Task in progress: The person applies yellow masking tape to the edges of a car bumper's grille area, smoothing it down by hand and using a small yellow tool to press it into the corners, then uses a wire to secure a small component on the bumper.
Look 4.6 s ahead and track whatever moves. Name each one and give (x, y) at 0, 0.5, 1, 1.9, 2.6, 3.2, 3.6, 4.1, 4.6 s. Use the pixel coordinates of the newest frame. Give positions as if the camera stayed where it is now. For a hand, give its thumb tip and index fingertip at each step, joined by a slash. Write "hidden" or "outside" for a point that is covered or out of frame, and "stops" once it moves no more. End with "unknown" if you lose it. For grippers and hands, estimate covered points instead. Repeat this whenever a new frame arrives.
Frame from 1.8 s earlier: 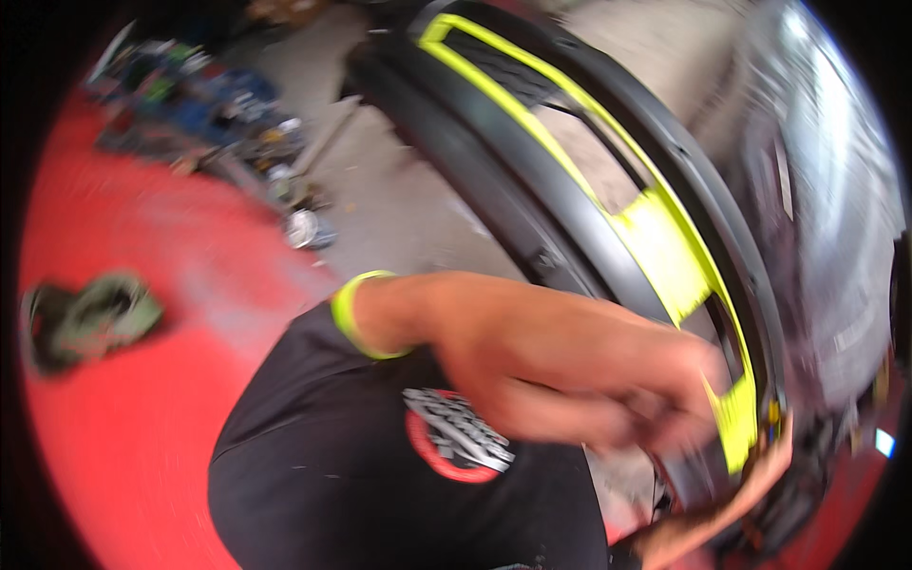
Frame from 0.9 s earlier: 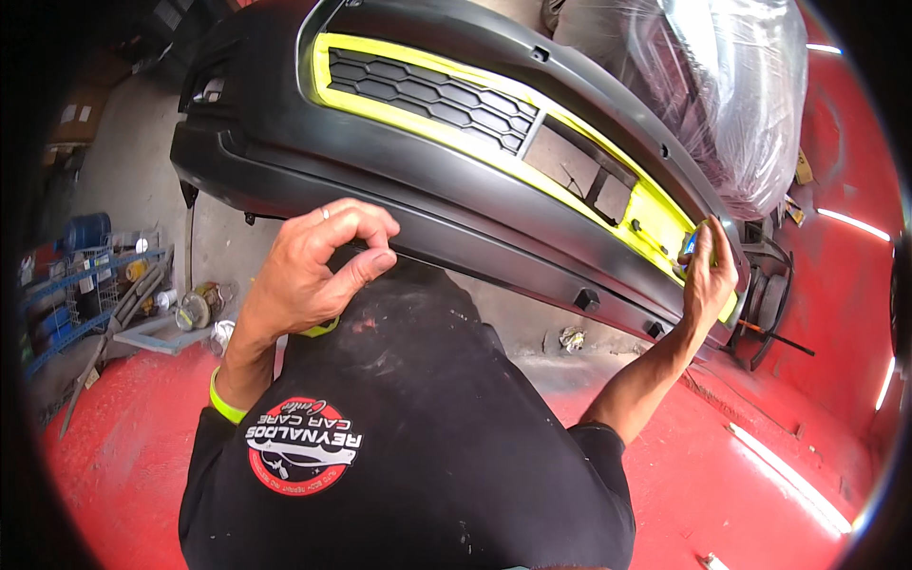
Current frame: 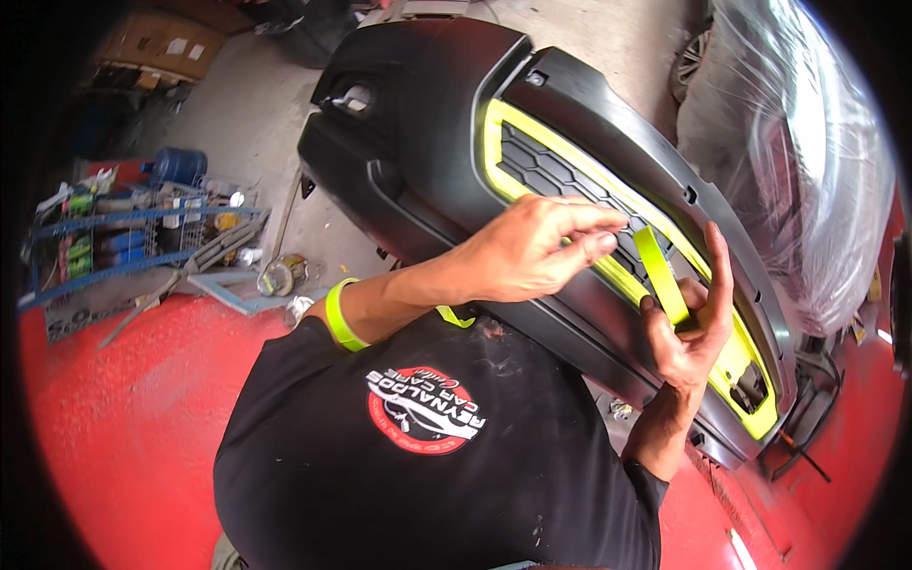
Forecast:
yellow masking tape roll with blue core: (663, 276) (644, 253) (662, 267) (644, 273) (655, 272) (653, 265) (676, 246) (668, 249) (653, 251)
left hand: (609, 245)/(622, 221) (611, 274)/(625, 240) (615, 292)/(633, 276) (598, 280)/(610, 261) (610, 284)/(619, 271) (605, 255)/(608, 250) (646, 252)/(655, 231) (626, 247)/(645, 235) (587, 254)/(604, 249)
right hand: (653, 303)/(708, 221) (612, 292)/(675, 202) (624, 300)/(685, 231) (601, 304)/(662, 229) (618, 294)/(687, 227) (623, 292)/(676, 205) (636, 271)/(716, 200) (631, 273)/(714, 195) (609, 299)/(663, 204)

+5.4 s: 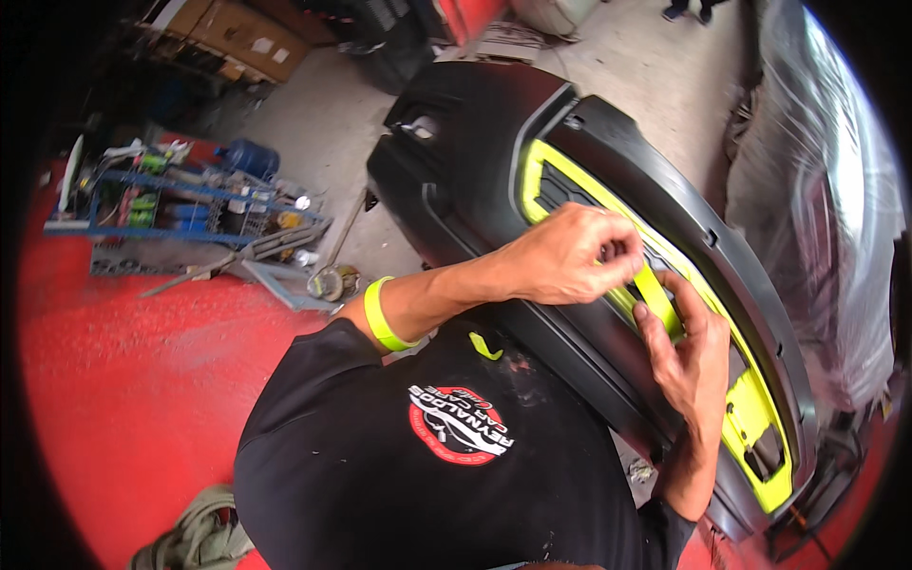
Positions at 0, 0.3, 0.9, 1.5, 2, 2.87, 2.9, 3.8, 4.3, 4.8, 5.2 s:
yellow masking tape roll with blue core: (661, 305) (661, 285) (719, 319) (711, 326) (710, 319) (700, 330) (700, 331) (708, 329) (698, 333) stops
left hand: (634, 268)/(631, 260) (621, 213)/(616, 202) (534, 153)/(533, 145) (535, 152)/(535, 145) (542, 130)/(534, 112) (526, 189)/(578, 178) (526, 188)/(579, 179) (606, 323)/(633, 229) (602, 318)/(630, 227) (652, 356)/(698, 285) (651, 355)/(692, 284)
right hand: (642, 314)/(659, 281) (633, 299)/(659, 283) (714, 321)/(725, 314) (702, 328)/(716, 317) (706, 332)/(722, 301) (706, 318)/(699, 296) (706, 318)/(699, 295) (714, 319)/(713, 295) (704, 315)/(705, 297) (710, 323)/(711, 302) (709, 335)/(705, 303)

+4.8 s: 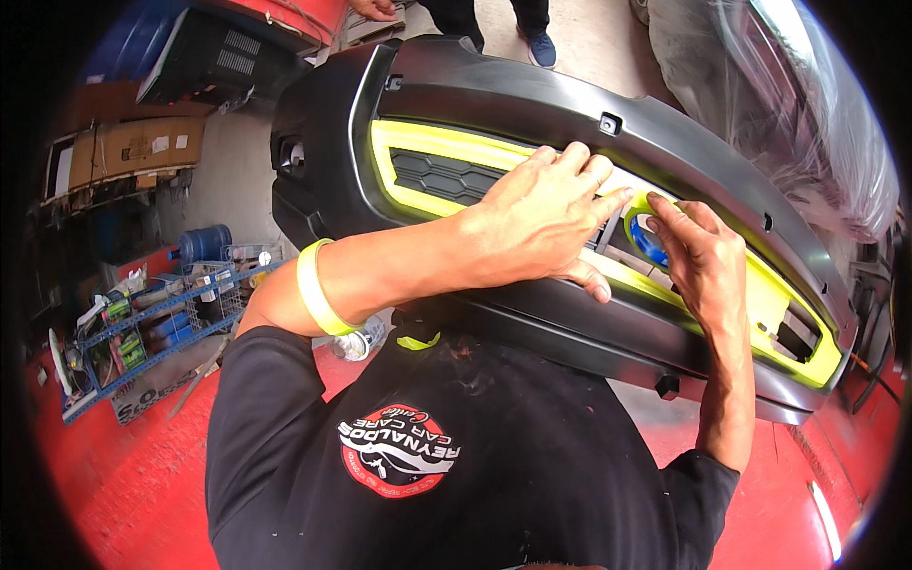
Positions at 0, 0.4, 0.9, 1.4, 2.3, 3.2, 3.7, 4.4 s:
yellow masking tape roll with blue core: (650, 235) (655, 238) (659, 264) (689, 255) (675, 251) (616, 208) (712, 258) (662, 224)
left hand: (599, 291)/(625, 185) (602, 287)/(622, 185) (605, 286)/(619, 183) (598, 312)/(615, 209) (496, 217)/(435, 123) (581, 218)/(572, 202) (391, 123)/(383, 112) (393, 136)/(389, 125)
right hand: (662, 224)/(652, 198) (670, 235)/(650, 200) (666, 253)/(658, 241) (688, 269)/(687, 238) (688, 268)/(686, 218) (604, 258)/(623, 160) (692, 246)/(698, 221) (650, 212)/(662, 186)

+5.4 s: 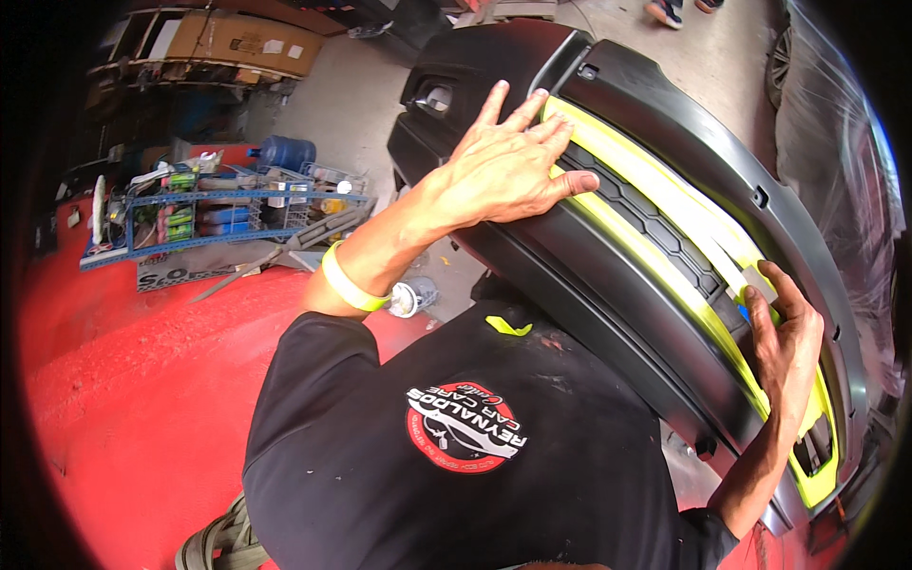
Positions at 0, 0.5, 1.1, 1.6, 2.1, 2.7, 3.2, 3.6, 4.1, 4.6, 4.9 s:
yellow masking tape roll with blue core: (755, 301) (757, 298) (756, 307) (735, 300) (735, 317) (737, 317) (736, 324) (747, 337) (762, 358) (749, 314) (749, 273)
left hand: (585, 186)/(564, 120) (585, 212)/(562, 121) (590, 233)/(597, 144) (709, 379)/(734, 264) (708, 372)/(736, 267) (738, 273)/(735, 266) (733, 280)/(734, 266) (732, 282)/(744, 269) (743, 283)/(762, 266) (751, 276)/(755, 246) (730, 216)/(727, 196)
right hand: (755, 293)/(768, 268) (751, 285)/(764, 281) (743, 278)/(754, 288) (744, 281)/(746, 274) (733, 281)/(721, 289) (738, 281)/(725, 279) (740, 282)/(725, 291) (740, 311)/(732, 310) (779, 359)/(793, 319) (737, 326)/(783, 247) (736, 277)/(777, 192)

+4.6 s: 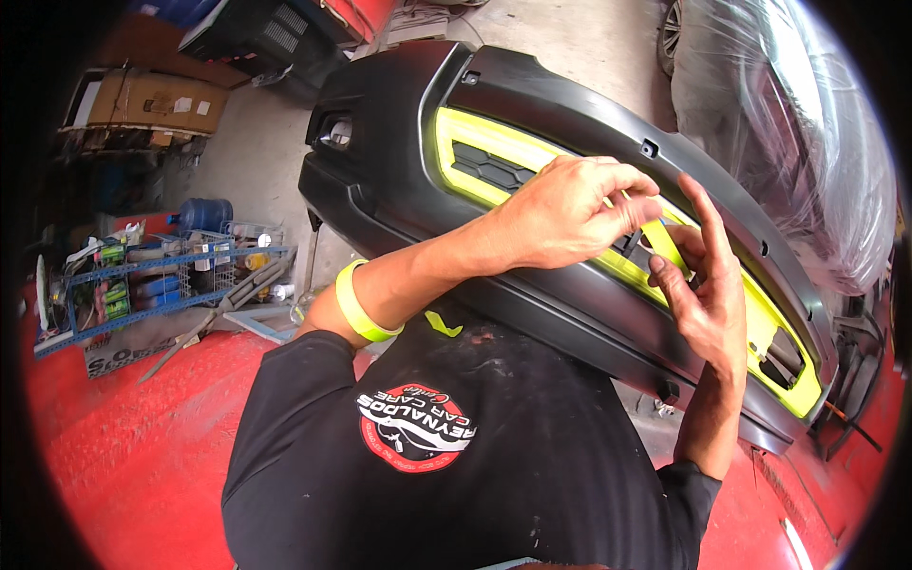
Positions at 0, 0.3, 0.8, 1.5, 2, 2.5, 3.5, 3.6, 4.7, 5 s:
yellow masking tape roll with blue core: (664, 249) (650, 211) (700, 272) (696, 279) (686, 270) (685, 267) (662, 262) (659, 262) (681, 255) (673, 254)
left hand: (654, 214)/(653, 189) (619, 166)/(612, 151) (448, 117)/(442, 111) (455, 138)/(450, 131) (441, 129)/(422, 84) (450, 140)/(445, 106) (632, 229)/(629, 225) (631, 229)/(630, 223) (627, 264)/(636, 249) (495, 182)/(485, 147)
right hand: (656, 264)/(681, 181) (637, 217)/(658, 132) (702, 258)/(699, 244) (693, 261)/(694, 248) (686, 256)/(685, 245) (673, 253)/(673, 244) (650, 243)/(646, 235) (649, 242)/(646, 237) (678, 276)/(671, 258) (677, 269)/(670, 226)

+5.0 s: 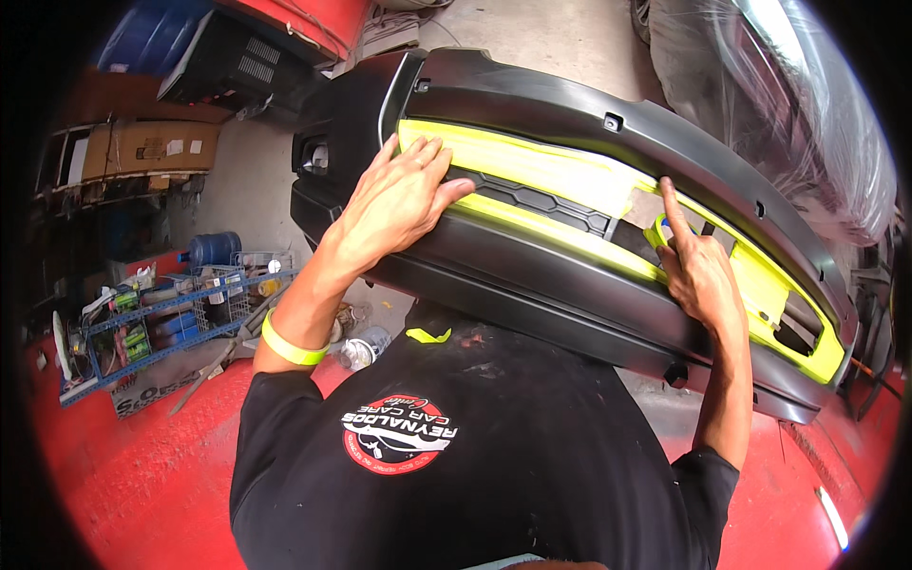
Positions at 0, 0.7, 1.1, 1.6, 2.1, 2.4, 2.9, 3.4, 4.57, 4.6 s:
yellow masking tape roll with blue core: (664, 232) (651, 238) (644, 248) (680, 274) (678, 266) (674, 262) (690, 269) (681, 261) (607, 192) (607, 191)
right hand: (670, 248)/(656, 203) (637, 220)/(637, 201) (640, 220)/(643, 218) (669, 229)/(675, 220) (660, 235)/(659, 228) (643, 231)/(653, 231) (670, 231)/(666, 199) (668, 218)/(668, 188) (595, 239)/(599, 142) (595, 237)/(598, 142)

